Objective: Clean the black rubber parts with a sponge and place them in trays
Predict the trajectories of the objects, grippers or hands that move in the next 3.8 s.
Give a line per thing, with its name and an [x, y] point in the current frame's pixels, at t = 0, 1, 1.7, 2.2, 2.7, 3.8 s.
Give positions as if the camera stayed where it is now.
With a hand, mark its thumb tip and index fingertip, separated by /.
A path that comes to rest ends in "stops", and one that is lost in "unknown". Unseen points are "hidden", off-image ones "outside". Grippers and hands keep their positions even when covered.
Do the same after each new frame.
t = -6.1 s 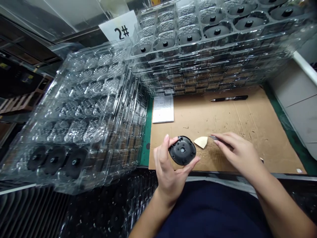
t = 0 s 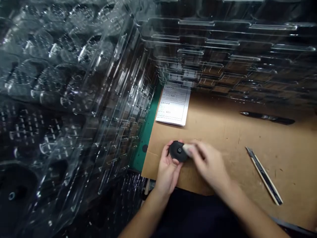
black rubber part: [178, 151] [179, 151] [192, 185] [209, 201] [206, 195] [203, 173]
cream wedge sponge: [188, 150] [197, 142] [187, 168] [227, 213] hidden [211, 209]
left hand: [177, 158]/[172, 143] [177, 157]/[174, 141] [197, 190]/[192, 161] [211, 228]/[205, 170] [225, 229]/[216, 181] [203, 191]/[197, 160]
right hand: [192, 151]/[187, 147] [195, 149]/[191, 145] [204, 198]/[192, 187] [225, 215]/[215, 206] [247, 237]/[223, 232] [225, 213]/[212, 193]

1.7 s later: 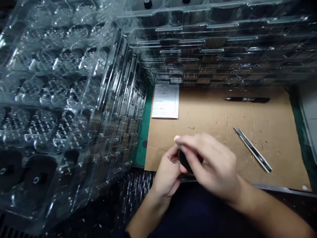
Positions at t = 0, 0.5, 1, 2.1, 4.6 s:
black rubber part: [187, 160] [200, 166] [199, 163] [196, 150] hidden
cream wedge sponge: [177, 139] [214, 171] hidden [198, 164] [189, 176]
left hand: [191, 162]/[186, 142] [202, 181]/[197, 146] [213, 182]/[207, 154] [196, 162]/[190, 141] unknown
right hand: [194, 162]/[183, 153] [215, 175]/[205, 168] [225, 176]/[207, 176] [212, 169]/[199, 155] [213, 175]/[192, 173]

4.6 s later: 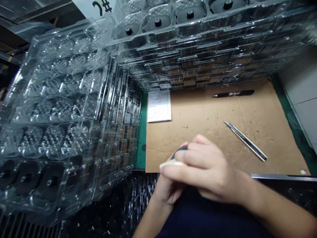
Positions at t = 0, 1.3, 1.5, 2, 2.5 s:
black rubber part: hidden [171, 161] [169, 158] [175, 162] [179, 168]
cream wedge sponge: [169, 164] [210, 156] [187, 198] [208, 146] [172, 183]
right hand: [191, 162]/[175, 163] [212, 166]/[202, 154] [199, 184]/[182, 180] [207, 153]/[199, 142] [191, 191]/[175, 180]

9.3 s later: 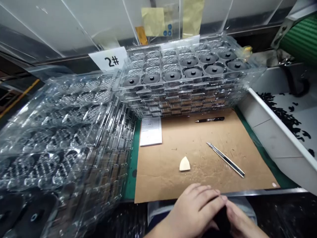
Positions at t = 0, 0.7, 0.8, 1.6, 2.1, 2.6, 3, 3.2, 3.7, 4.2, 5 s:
black rubber part: [222, 218] [157, 185] [158, 186] [168, 188] [185, 206] [177, 179] [170, 176] [171, 175] [168, 182] [177, 183] [175, 189]
cream wedge sponge: [185, 165] [182, 173] [182, 174] [157, 174] [172, 178] [181, 180] [187, 181] [178, 166] [163, 200] [180, 170] [192, 179]
left hand: [225, 232]/[226, 200] [147, 192]/[155, 174] [148, 192]/[156, 173] [173, 201]/[172, 169] [185, 204]/[185, 177] [180, 198]/[182, 173] [159, 179]/[168, 163] [164, 179]/[166, 162] [173, 190]/[162, 167] [176, 196]/[167, 169] [160, 193]/[172, 172]
right hand: [227, 204]/[205, 191] [186, 175]/[184, 170] [186, 174]/[183, 169] [175, 202]/[164, 189] [183, 193]/[169, 190] [180, 192]/[167, 184] [191, 175]/[186, 175] [182, 172]/[175, 164] [170, 194]/[159, 187] [190, 181]/[180, 173] [194, 175]/[188, 173]

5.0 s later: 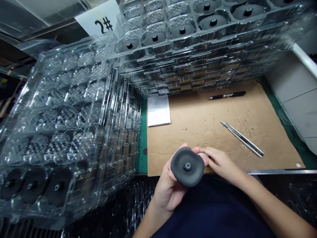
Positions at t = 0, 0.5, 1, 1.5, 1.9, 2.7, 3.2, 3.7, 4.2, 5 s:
black rubber part: [187, 167] [190, 170] [188, 177] [187, 160] [186, 163] [185, 169] [194, 172] [188, 165] [178, 158] [178, 165]
cream wedge sponge: [204, 157] [191, 155] [171, 160] [209, 136] [173, 148] [202, 155] [196, 157] [175, 151] [210, 135] [174, 153]
left hand: [172, 171]/[184, 150] [179, 168]/[189, 163] [179, 167]/[188, 152] [174, 167]/[183, 143] unknown
right hand: [205, 153]/[198, 151] [197, 159]/[181, 158] [193, 165]/[178, 164] [212, 140]/[204, 133] [187, 164]/[174, 155] [203, 149]/[197, 149] [200, 159]/[186, 160] [194, 154]/[182, 152] [207, 147]/[199, 133] [192, 148]/[178, 150]

